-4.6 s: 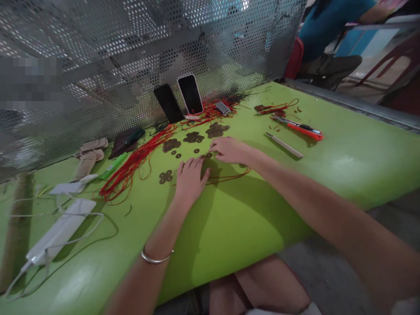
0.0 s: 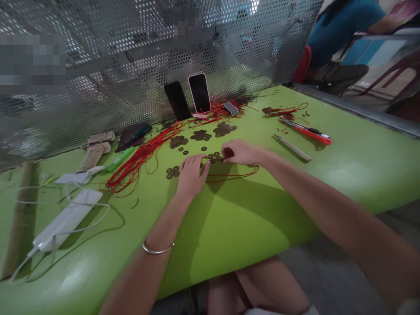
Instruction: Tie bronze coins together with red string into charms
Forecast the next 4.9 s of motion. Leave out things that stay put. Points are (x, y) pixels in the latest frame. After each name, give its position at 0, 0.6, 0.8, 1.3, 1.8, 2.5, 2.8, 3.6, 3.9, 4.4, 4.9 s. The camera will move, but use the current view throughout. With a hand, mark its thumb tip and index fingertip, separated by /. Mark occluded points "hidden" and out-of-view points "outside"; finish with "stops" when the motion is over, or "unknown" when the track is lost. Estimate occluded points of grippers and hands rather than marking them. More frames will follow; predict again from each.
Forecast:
left hand: (209, 162)/(208, 158) (210, 164)/(210, 159) (211, 165)/(211, 160) (215, 168)/(215, 160) (214, 167)/(213, 160) (191, 161)/(186, 153) (190, 158)/(186, 151) (166, 162)/(164, 160) (165, 163)/(162, 162) (167, 161)/(164, 162) (168, 162)/(166, 163)
right hand: (225, 161)/(223, 159) (216, 153)/(215, 151) (221, 150)/(218, 150) (220, 155)/(217, 153) (218, 157)/(217, 153) (218, 147)/(205, 139) (220, 144)/(207, 137) (222, 142)/(211, 134) (222, 144)/(210, 139) (219, 150)/(210, 147) (217, 155)/(208, 152)

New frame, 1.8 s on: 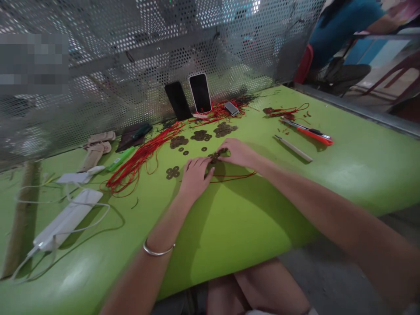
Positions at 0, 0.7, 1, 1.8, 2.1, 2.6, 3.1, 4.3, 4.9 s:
single bronze coin: hidden hidden hidden hidden hidden hidden hidden (207, 152) (181, 140)
left hand: (213, 168)/(212, 161) (190, 161)/(186, 154) (190, 159)/(185, 152) (166, 162)/(164, 161) (165, 164)/(162, 163) (167, 162)/(164, 163) (168, 163)/(165, 164) (209, 161)/(206, 145) (182, 142)/(181, 136)
right hand: (217, 158)/(217, 154) (218, 148)/(205, 140) (219, 145)/(207, 137) (222, 142)/(210, 135) (222, 145)/(210, 140) (219, 151)/(209, 148) (217, 156)/(208, 153) (206, 160)/(212, 161) (214, 141)/(215, 146)

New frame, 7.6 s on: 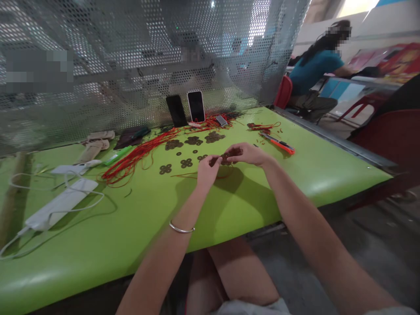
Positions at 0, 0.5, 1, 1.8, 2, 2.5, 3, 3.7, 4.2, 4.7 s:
red string strand: (193, 175) (195, 176) (194, 175) (194, 177) (193, 176) (218, 160) (221, 159) (221, 158) (221, 154) (221, 153)
right hand: (228, 161)/(225, 156) (227, 155)/(227, 150) (225, 151)/(226, 150) (224, 149)/(223, 150) (224, 148)/(223, 149) (226, 153)/(224, 155) (227, 163)/(220, 158) (223, 159)/(222, 162) (218, 153)/(218, 154) (223, 144)/(223, 146)

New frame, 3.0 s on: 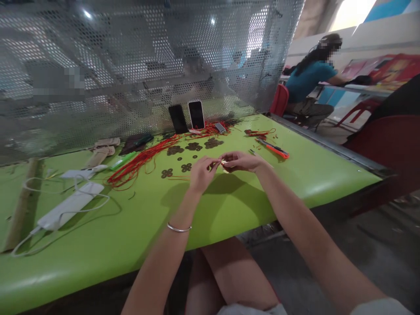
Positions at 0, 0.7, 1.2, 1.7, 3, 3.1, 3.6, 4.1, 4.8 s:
bronze coin cluster: (226, 163) (224, 166) (220, 163) (225, 159) (213, 161) (213, 160) (211, 164) (204, 163) (209, 163)
left hand: (220, 164)/(221, 162) (218, 162)/(219, 160) (219, 160)/(216, 159) (216, 160)/(214, 161) (211, 158)/(211, 158) (210, 157)/(211, 159) (215, 159)/(216, 161) (207, 157)/(208, 160) (213, 158)/(214, 159)
right hand: (224, 166)/(218, 162) (220, 163)/(220, 166) (216, 158)/(216, 159) (220, 149)/(221, 151) (216, 156)/(218, 158) (216, 156)/(218, 159) (215, 158)/(214, 158) (213, 163)/(213, 163) (215, 157)/(214, 157)

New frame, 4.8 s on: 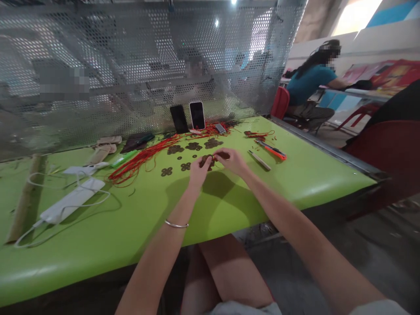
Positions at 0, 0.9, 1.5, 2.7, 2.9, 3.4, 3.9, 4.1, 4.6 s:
red string strand: (213, 157) (216, 158) (219, 163) (230, 167) (219, 164) (208, 163) (206, 161) (208, 161) (211, 159)
bronze coin cluster: (208, 162) (211, 164) (215, 167) (222, 165) (210, 161) (203, 161) stops
left hand: (212, 158)/(213, 159) (217, 159)/(217, 162) (222, 164)/(221, 164) (231, 168)/(234, 164) (213, 157)/(213, 155) (204, 153)/(205, 152) (201, 153)/(201, 153) (203, 154)/(204, 153) (205, 154)/(205, 154)
right hand: (215, 156)/(213, 157) (216, 156)/(215, 154) (217, 157)/(216, 154) (219, 163)/(217, 158) (219, 158)/(220, 157) (207, 170)/(207, 166) (207, 164)/(208, 161) (207, 163)/(208, 163) (210, 158)/(211, 161)

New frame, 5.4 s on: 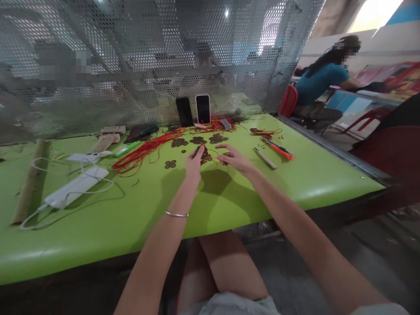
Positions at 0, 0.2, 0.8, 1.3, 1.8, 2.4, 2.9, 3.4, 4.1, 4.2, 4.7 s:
red string strand: (213, 151) (217, 157) (222, 169) (223, 160) (221, 154) (217, 154) (215, 154) (214, 155) (219, 157) (219, 156) (234, 145)
bronze coin cluster: (203, 154) (202, 154) (207, 156) (209, 155) (208, 157) (203, 156) (203, 155) (204, 156) (209, 157) (210, 157) (212, 160)
left hand: (205, 147)/(205, 147) (205, 147)/(204, 148) (209, 148)/(208, 148) (212, 150)/(212, 149) (214, 156)/(215, 156) (209, 153)/(210, 160) (210, 152)/(212, 158) (211, 153)/(212, 157) (216, 156)/(218, 157) (216, 156)/(217, 157) (221, 159)/(220, 160)
right hand: (216, 157)/(215, 149) (226, 147)/(223, 142) (213, 166)/(211, 163) (221, 150)/(223, 152) (230, 147)/(228, 148) (241, 142)/(238, 140) (218, 156)/(218, 154) (216, 159)/(217, 156) (217, 154)/(216, 152) (219, 151)/(219, 151) (261, 126)/(261, 127)

